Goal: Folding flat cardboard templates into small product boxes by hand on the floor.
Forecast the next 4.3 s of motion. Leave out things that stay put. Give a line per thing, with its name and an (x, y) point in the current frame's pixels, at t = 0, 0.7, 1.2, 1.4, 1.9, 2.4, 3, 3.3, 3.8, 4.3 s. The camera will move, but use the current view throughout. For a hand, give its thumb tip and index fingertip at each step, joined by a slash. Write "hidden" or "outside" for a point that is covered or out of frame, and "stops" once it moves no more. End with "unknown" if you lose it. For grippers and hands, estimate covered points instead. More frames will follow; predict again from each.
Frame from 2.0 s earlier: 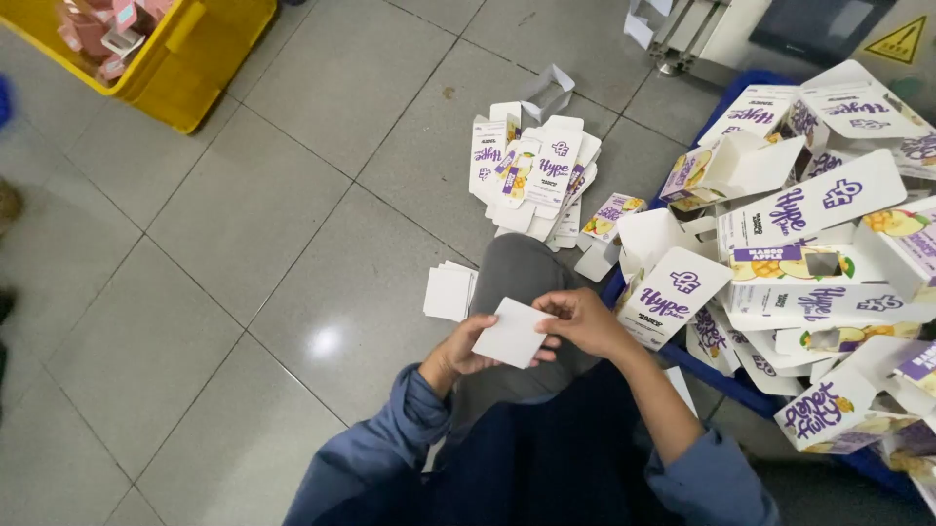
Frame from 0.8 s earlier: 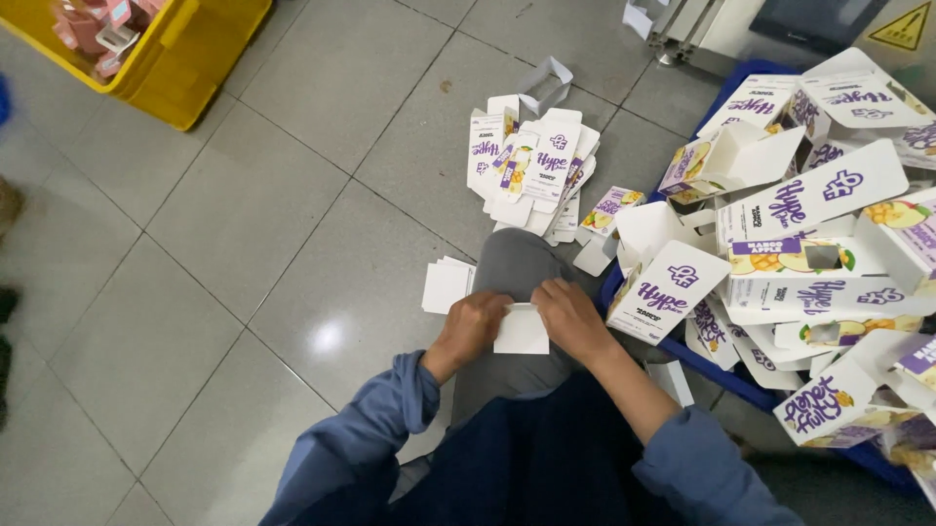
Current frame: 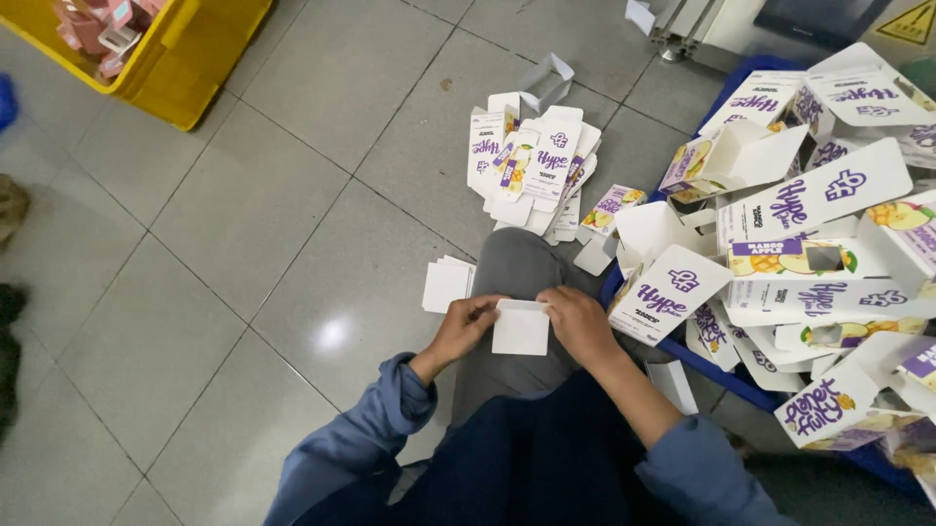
white card with a folded edge: hidden (462, 304) (455, 291) (436, 302) stops
white cardboard divider insert: (521, 327) (509, 313) (514, 319) (516, 318) (515, 317) (517, 326) (523, 303) (526, 324) (525, 341) (529, 350)
left hand: (495, 314)/(506, 304) (447, 288)/(443, 289) (482, 288)/(478, 265) (499, 302)/(498, 286) (488, 294)/(493, 280) (499, 309)/(498, 313) (493, 306)/(491, 308) (497, 330)/(482, 303) (507, 319)/(505, 326) (497, 352)/(513, 344)
right hand: (547, 308)/(537, 299) (542, 303)/(540, 295) (541, 299)/(538, 292) (539, 297)/(536, 292) (537, 293)/(537, 299) (531, 306)/(532, 311) (530, 332)/(564, 286) (547, 318)/(544, 305) (539, 316)/(545, 327) (560, 350)/(537, 335)

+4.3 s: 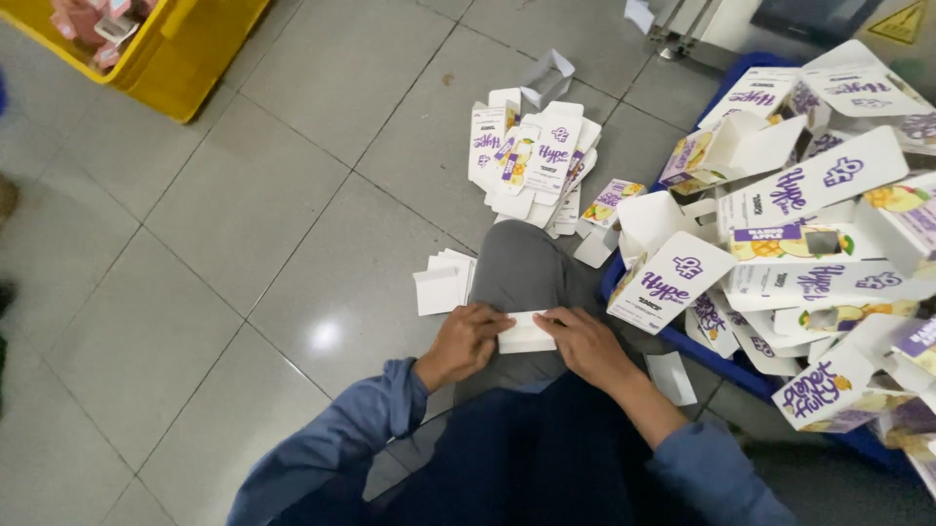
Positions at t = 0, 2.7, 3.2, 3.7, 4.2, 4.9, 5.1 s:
white cardboard divider insert: (526, 332) hidden (816, 398) (733, 362) (672, 269) (663, 280) (642, 274)
white and purple Hype fruit box: (668, 283) (610, 412) (656, 295) (676, 240) (668, 224) (662, 236) (662, 237)
left hand: (495, 334)/(510, 327) (585, 426)/(626, 406) (616, 323)/(657, 244) (685, 257)/(627, 194) (702, 293)/(625, 214) (677, 244)/(621, 184) (669, 242)/(612, 191)
right hand: (556, 332)/(533, 317) (609, 391)/(610, 391) (799, 437)/(838, 378) (716, 414)/(812, 397) (662, 322)/(701, 285) (695, 304)/(695, 259) (676, 300)/(680, 255)

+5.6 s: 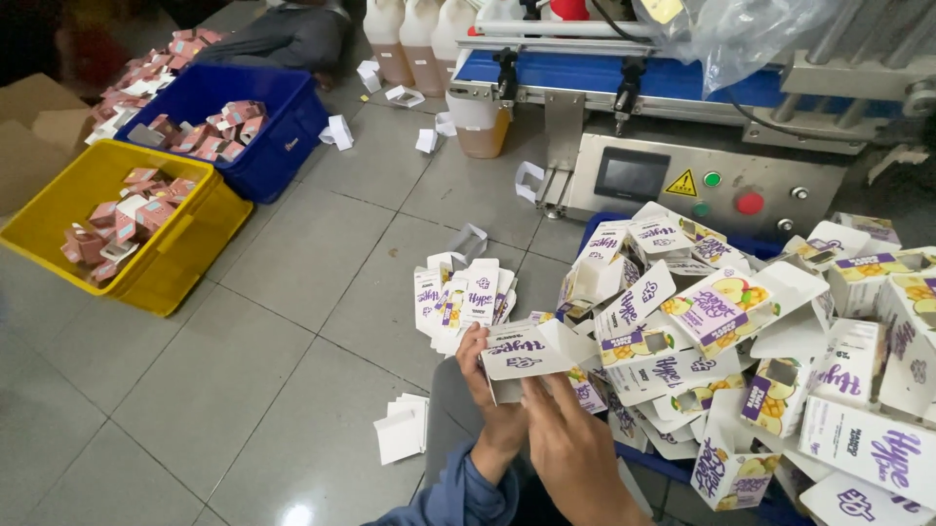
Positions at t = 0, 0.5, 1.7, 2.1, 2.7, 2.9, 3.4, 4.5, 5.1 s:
white and purple Hype fruit box: (524, 362) (522, 361) (400, 348) (384, 350) (377, 361) stops
white and purple Hype fruit box: (546, 369) (546, 369) (546, 369) (546, 369) (546, 369) (547, 374) (524, 371) (500, 354) (486, 450)
white cardboard divider insert: hidden hidden hidden hidden hidden hidden hidden outside (560, 390)
left hand: (534, 366)/(486, 338) (536, 368)/(487, 345) (429, 370)/(380, 348) (409, 365)/(374, 355) (507, 406)/(483, 376) (569, 396)/(530, 357) (545, 396)/(514, 364) (530, 391)/(497, 345) (475, 448)/(514, 420)
right hand: (530, 412)/(526, 376) (530, 388)/(527, 366) unknown

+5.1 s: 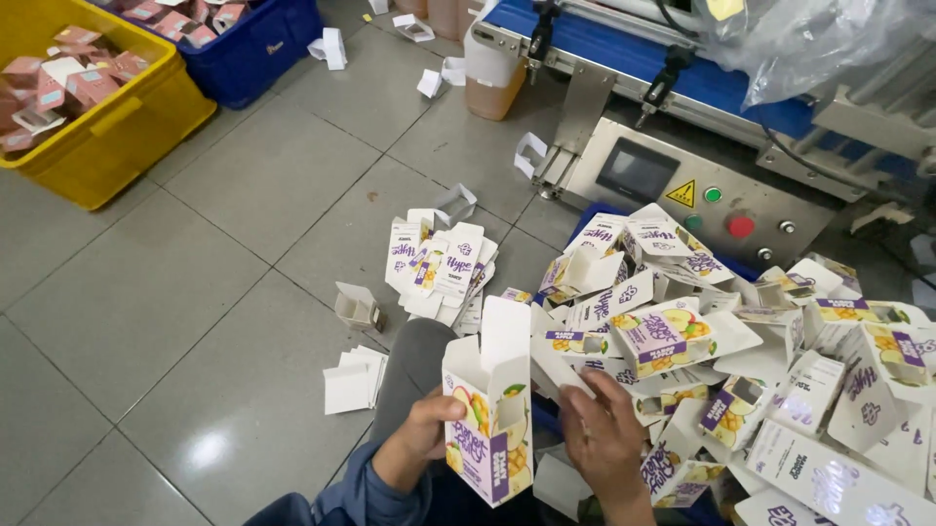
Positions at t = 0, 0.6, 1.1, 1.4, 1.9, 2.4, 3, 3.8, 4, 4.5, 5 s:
white and purple Hype fruit box: (357, 307) (357, 307) (357, 307) (357, 307) (357, 307) (357, 307) (357, 307) (357, 307) (360, 308) (490, 388) (646, 480)
white and purple Hype fruit box: (488, 421) (510, 360) (510, 367) (498, 364) (495, 352) (495, 344) (480, 361) (516, 412) (514, 412) (629, 441) (662, 454)
white cardboard divider insert: (560, 371) (611, 409) (519, 390) hidden hidden hidden hidden hidden hidden hidden hidden
left hand: (458, 412)/(499, 391) (517, 395)/(501, 346) (523, 397)/(504, 354) (519, 390)/(489, 348) (514, 386)/(485, 340) (507, 378)/(485, 331) (479, 400)/(458, 345) (393, 334)/(329, 323) (388, 323)/(339, 310) (454, 399)/(484, 324) (622, 486)/(645, 414)
right hand: (564, 404)/(570, 385) (625, 443)/(630, 437) (533, 409)/(526, 375) (518, 386)/(498, 357) (513, 385)/(476, 352) (503, 365)/(499, 356) (499, 393)/(497, 373) (543, 442)/(544, 431) (542, 442)/(543, 430) (683, 444)/(692, 387) unknown

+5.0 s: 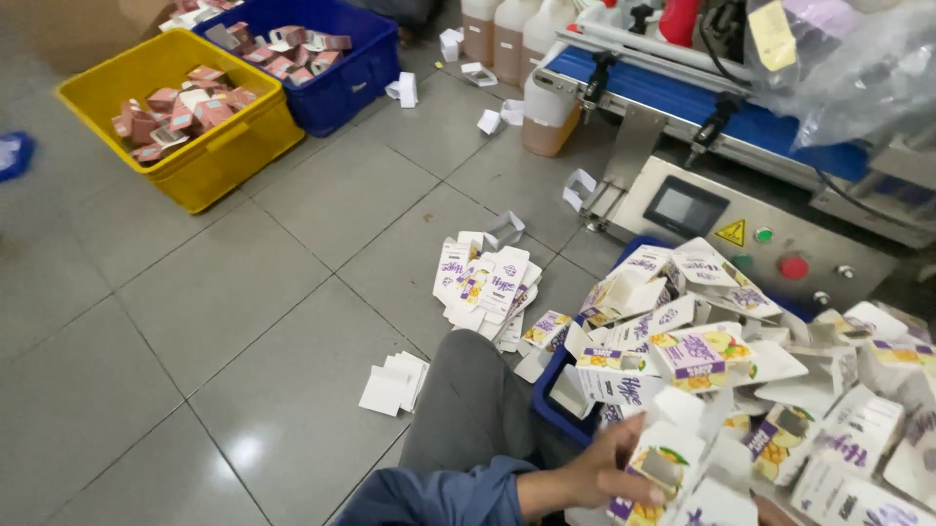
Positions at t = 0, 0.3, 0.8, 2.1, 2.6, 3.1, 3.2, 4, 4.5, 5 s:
white and purple Hype fruit box: (661, 465) (741, 451) outside hidden hidden hidden hidden hidden hidden hidden
white and purple Hype fruit box: (695, 486) (718, 492) outside hidden hidden hidden hidden hidden hidden hidden
white and purple Hype fruit box: hidden hidden hidden hidden hidden hidden hidden (630, 500) (522, 415) (526, 426)
white cardboard divider insert: hidden hidden hidden outside outside outside outside outside (596, 514) outside
left hand: (646, 494)/(675, 432) (646, 479)/(650, 397) outside (584, 479)/(612, 449) (584, 492)/(612, 459) (606, 499)/(630, 461) (607, 503)/(633, 464) (616, 524)/(629, 473) (528, 438)/(511, 400) (532, 444)/(510, 420)

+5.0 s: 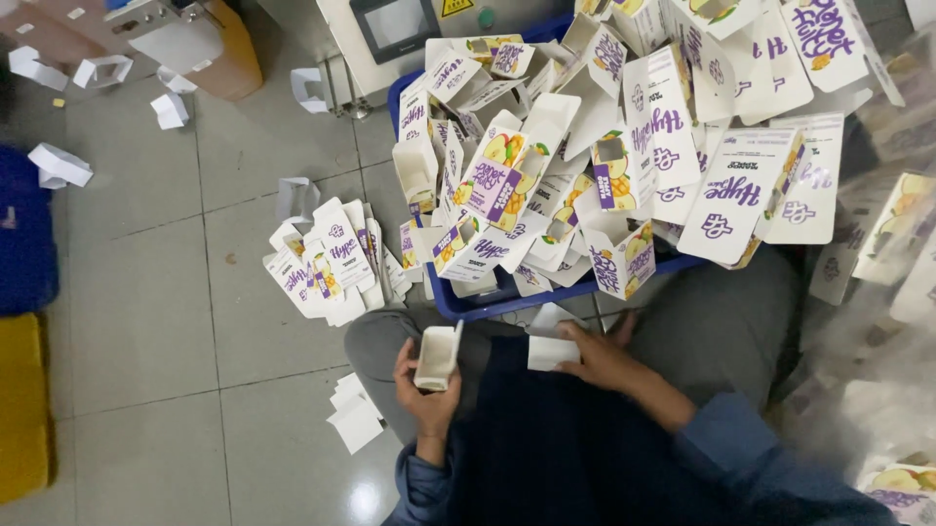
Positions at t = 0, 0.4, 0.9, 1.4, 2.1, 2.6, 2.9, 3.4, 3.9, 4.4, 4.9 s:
white and purple Hype fruit box: (437, 357) (519, 348) (540, 343) (528, 344) (509, 334) (510, 336) (509, 341) (503, 343) (517, 349) (360, 326) (349, 268)
white cardboard divider insert: (553, 352) (604, 319) (562, 349) (531, 354) (505, 347) hidden hidden hidden hidden hidden hidden
left hand: (455, 361)/(421, 367) (532, 362)/(477, 317) (556, 366)/(512, 347) (536, 356)/(510, 337) (529, 348)/(479, 323) (528, 344)/(483, 326) (529, 343)/(486, 340) (516, 343)/(481, 354) (540, 365)/(504, 352) (394, 326)/(346, 323) (376, 272)/(342, 274)
right hand: (554, 368)/(555, 324) (616, 349)/(616, 294) (560, 368)/(568, 330) (529, 385)/(524, 352) (518, 387)/(514, 347) (529, 351)/(503, 325) (528, 354)/(496, 335) (513, 360)/(515, 333) (524, 401)/(505, 376) (577, 361)/(565, 316) (592, 376)/(587, 346)

